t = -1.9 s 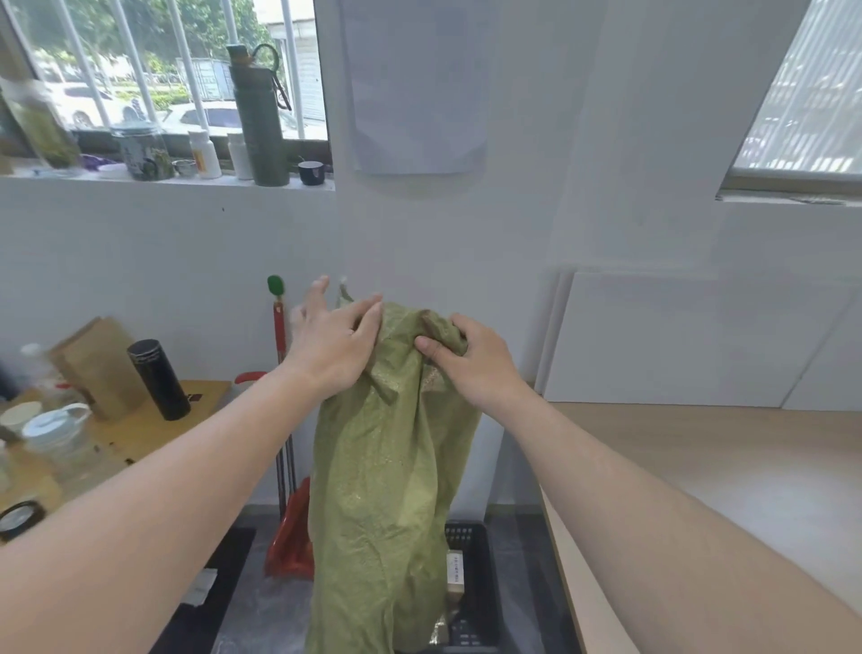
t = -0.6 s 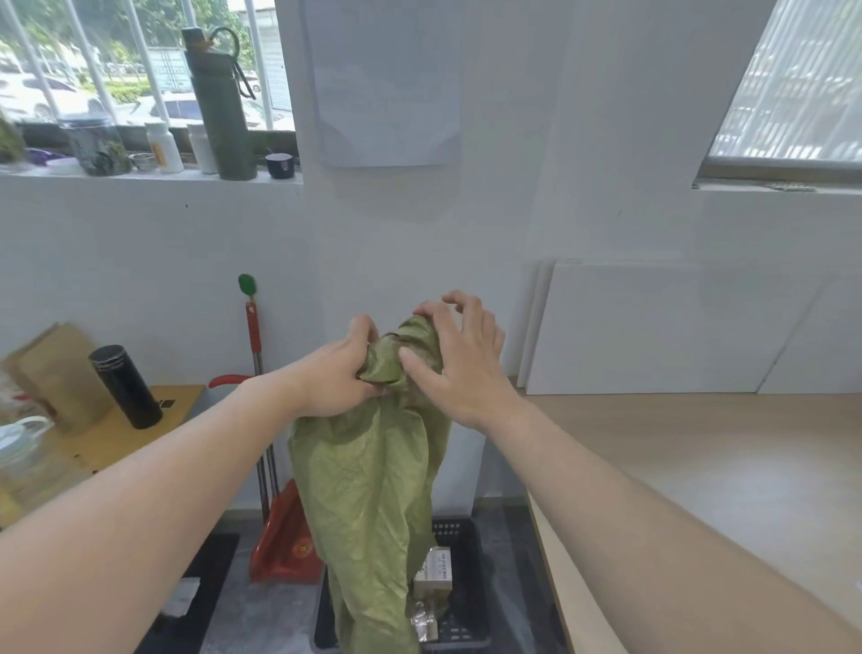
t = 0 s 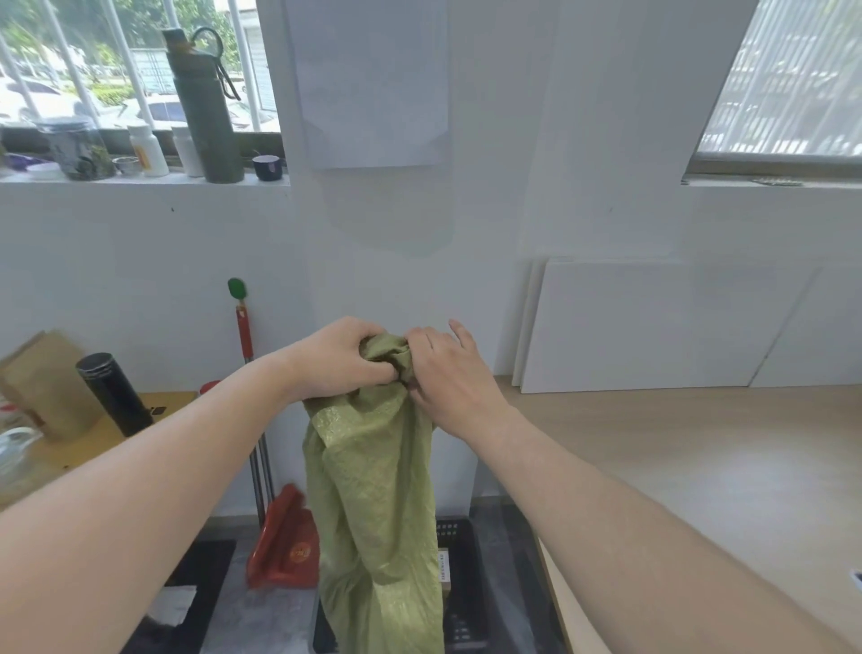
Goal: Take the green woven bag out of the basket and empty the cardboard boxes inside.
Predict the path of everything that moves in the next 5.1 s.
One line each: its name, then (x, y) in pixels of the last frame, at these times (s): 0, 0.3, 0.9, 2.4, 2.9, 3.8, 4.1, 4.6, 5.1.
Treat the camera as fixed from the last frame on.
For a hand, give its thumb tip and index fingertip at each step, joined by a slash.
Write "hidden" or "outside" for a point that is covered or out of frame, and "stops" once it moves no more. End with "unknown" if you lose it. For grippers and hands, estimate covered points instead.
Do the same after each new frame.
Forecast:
green woven bag: (376, 488) (366, 491) (371, 466) (352, 454) (354, 461) (357, 459) (341, 491) (349, 490) (367, 476)
left hand: (393, 375)/(385, 371) (386, 432)/(391, 329) (360, 384)/(368, 369) (360, 376)/(369, 361) (357, 351)/(361, 358) (374, 381)/(375, 351) (372, 376)/(377, 370) (376, 393)/(377, 375) (400, 446)/(381, 367)
right hand: (414, 377)/(415, 350) (401, 371)/(408, 357) (383, 381)/(395, 367) (405, 372)/(403, 378) (410, 404)/(403, 309) (412, 376)/(413, 376) (414, 385)/(412, 341) (434, 340)/(420, 333) (427, 359)/(422, 374)

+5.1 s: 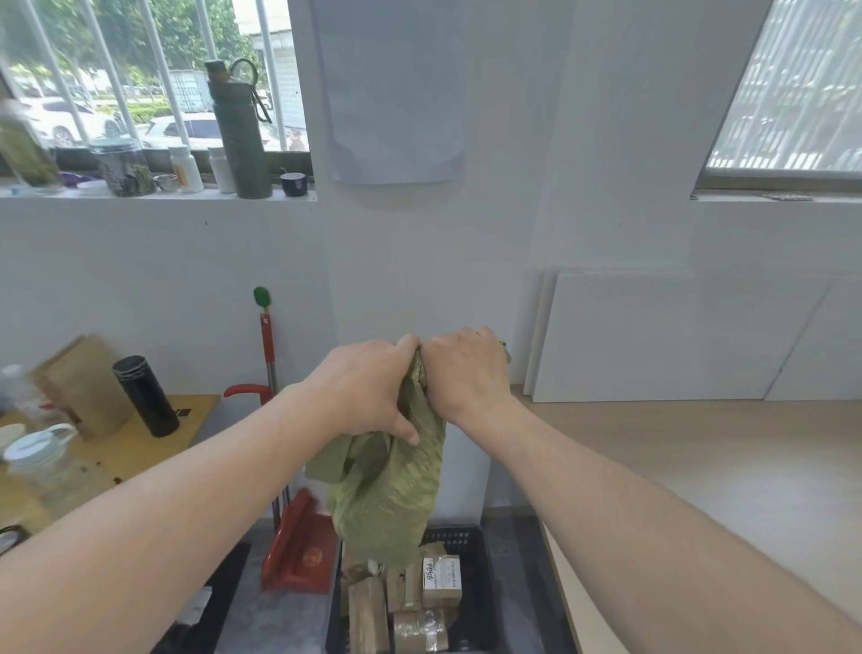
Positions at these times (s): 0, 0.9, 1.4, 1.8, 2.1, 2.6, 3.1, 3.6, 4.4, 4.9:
green woven bag: (389, 469) (364, 500) (395, 487) (383, 474) (385, 482) (371, 497) (378, 458) (390, 485) (398, 484) (408, 483)
left hand: (419, 441)/(402, 369) (383, 382)/(380, 384) (407, 407)/(394, 400) (420, 465)/(396, 389) (395, 414)/(396, 370) (385, 383)/(398, 381) (408, 437)/(402, 402) (385, 401)/(387, 377) (403, 415)/(388, 403) (413, 435)/(407, 369)
right hand: (445, 362)/(441, 376) (424, 424)/(423, 343) (471, 389)/(446, 376) (447, 384)/(447, 393) (432, 404)/(435, 404) (431, 413)/(425, 332) (443, 392)/(431, 385) (432, 408)/(427, 402) (446, 380)/(433, 384) (438, 389)/(443, 394)

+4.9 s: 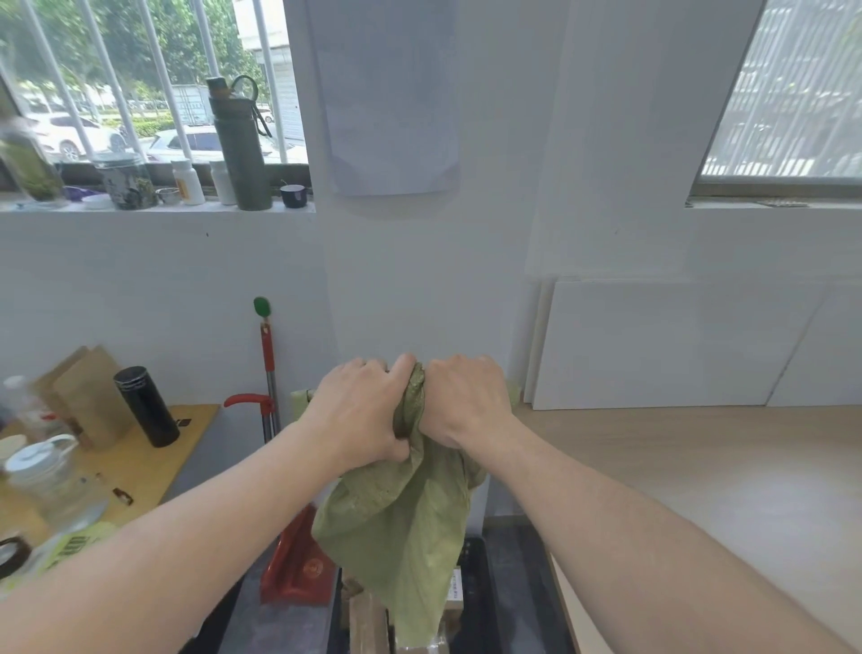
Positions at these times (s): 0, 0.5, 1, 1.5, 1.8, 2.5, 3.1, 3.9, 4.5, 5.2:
green woven bag: (404, 492) (384, 503) (411, 464) (411, 458) (405, 471) (403, 466) (408, 433) (399, 439) (402, 397) (382, 436)
left hand: (409, 443)/(403, 378) (381, 414)/(382, 397) (393, 395)/(378, 392) (419, 429)/(408, 391) (404, 409)/(390, 360) (380, 376)/(361, 382) (409, 439)/(386, 360) (372, 362)/(373, 362) (396, 385)/(384, 349) (320, 387)/(347, 343)
right hand: (434, 397)/(438, 402) (437, 413)/(436, 410) (434, 417)/(434, 343) (448, 379)/(444, 385) (437, 392)/(438, 391) (410, 408)/(398, 303) (440, 371)/(434, 368) (407, 406)/(407, 306) (440, 365)/(430, 358) (400, 379)/(413, 369)

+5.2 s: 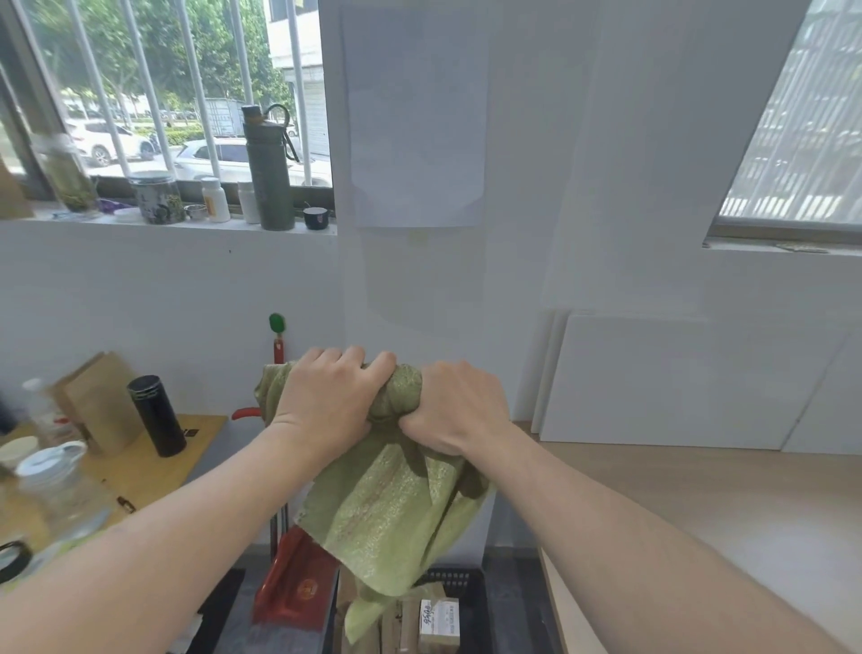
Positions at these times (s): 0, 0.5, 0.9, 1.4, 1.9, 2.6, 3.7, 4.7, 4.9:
green woven bag: (393, 472) (397, 451) (413, 442) (409, 466) (396, 451) (425, 452) (414, 462) (330, 562) (274, 647)
left hand: (333, 417)/(363, 375) (376, 412)/(384, 408) (409, 446)/(408, 413) (343, 410)/(370, 379) (378, 405)/(383, 388) (419, 471)/(406, 367) (397, 451)/(391, 435) (285, 559)/(299, 518) (241, 626)/(286, 542)
right hand: (414, 415)/(428, 405) (428, 435)/(431, 338) (468, 414)/(454, 394) (448, 431)/(452, 422) (426, 461)/(431, 337) (472, 411)/(461, 398) (484, 408)/(464, 373) (346, 589)/(346, 465) (306, 653)/(272, 532)

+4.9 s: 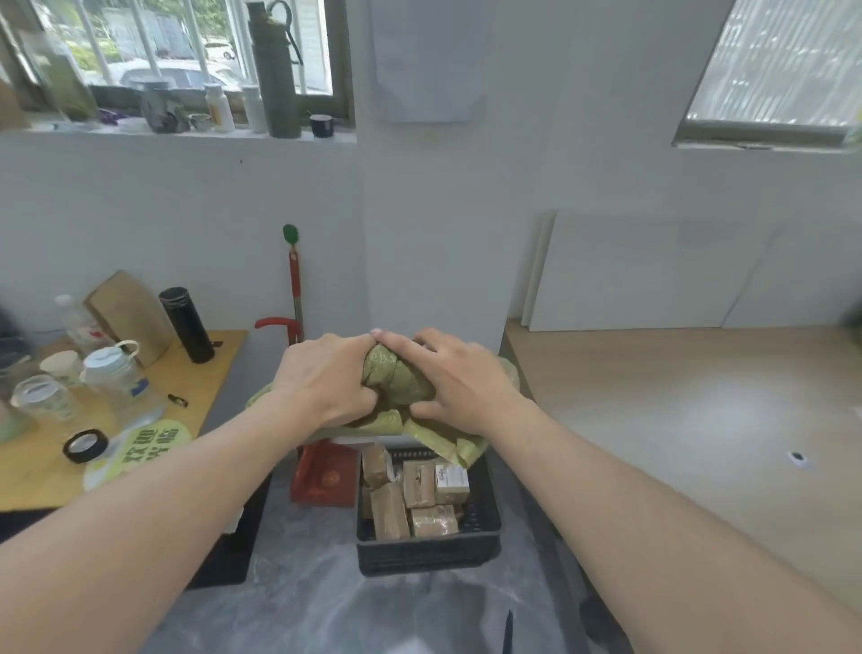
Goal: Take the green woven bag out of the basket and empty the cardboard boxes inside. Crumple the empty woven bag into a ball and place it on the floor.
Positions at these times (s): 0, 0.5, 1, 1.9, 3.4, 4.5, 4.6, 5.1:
green woven bag: (393, 395) (439, 453) (467, 580) outside outside stops
green and black utility knife: (508, 635) (508, 635) (508, 635) (508, 635) (507, 639) (501, 606) (503, 598) (518, 533)
left hand: (367, 387)/(382, 344) (441, 459)/(397, 387) (435, 557)/(411, 530) (434, 645)/(425, 622) (447, 640)/(447, 623) (460, 595)/(455, 573) (462, 586)/(457, 563) (478, 499)/(472, 473)
right hand: (411, 405)/(380, 327) (458, 483)/(467, 441) (475, 611)/(487, 595) outside outside (501, 604)/(498, 603) (503, 597)/(500, 595) (512, 545)/(516, 515)

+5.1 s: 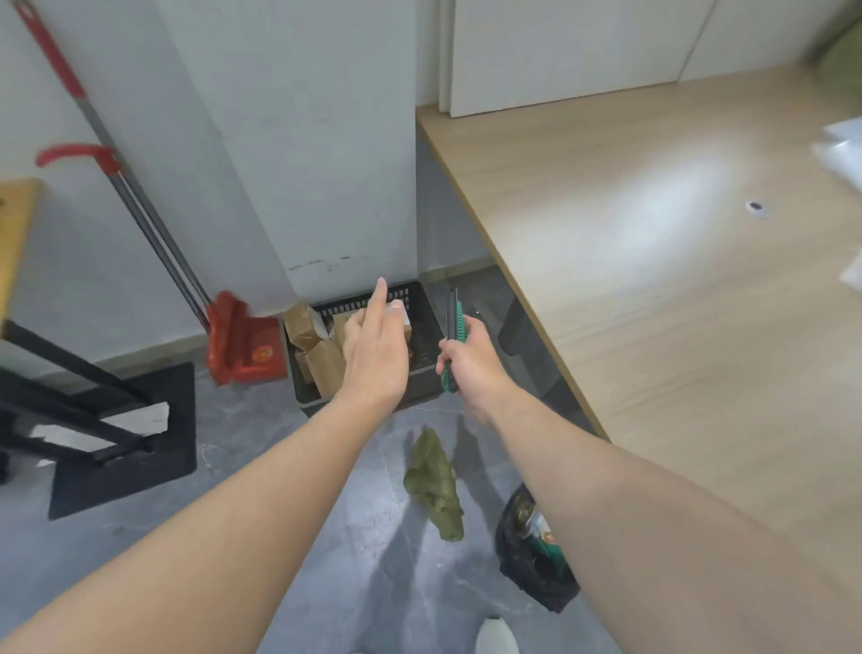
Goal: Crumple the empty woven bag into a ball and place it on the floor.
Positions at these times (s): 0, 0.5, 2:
green and black utility knife: (455, 337) (491, 204) (544, 199)
left hand: (389, 302)/(380, 275) (412, 194)/(400, 176) (478, 197)/(465, 193)
right hand: (449, 351)/(451, 318) (484, 227)/(485, 211) (529, 225)/(542, 213)

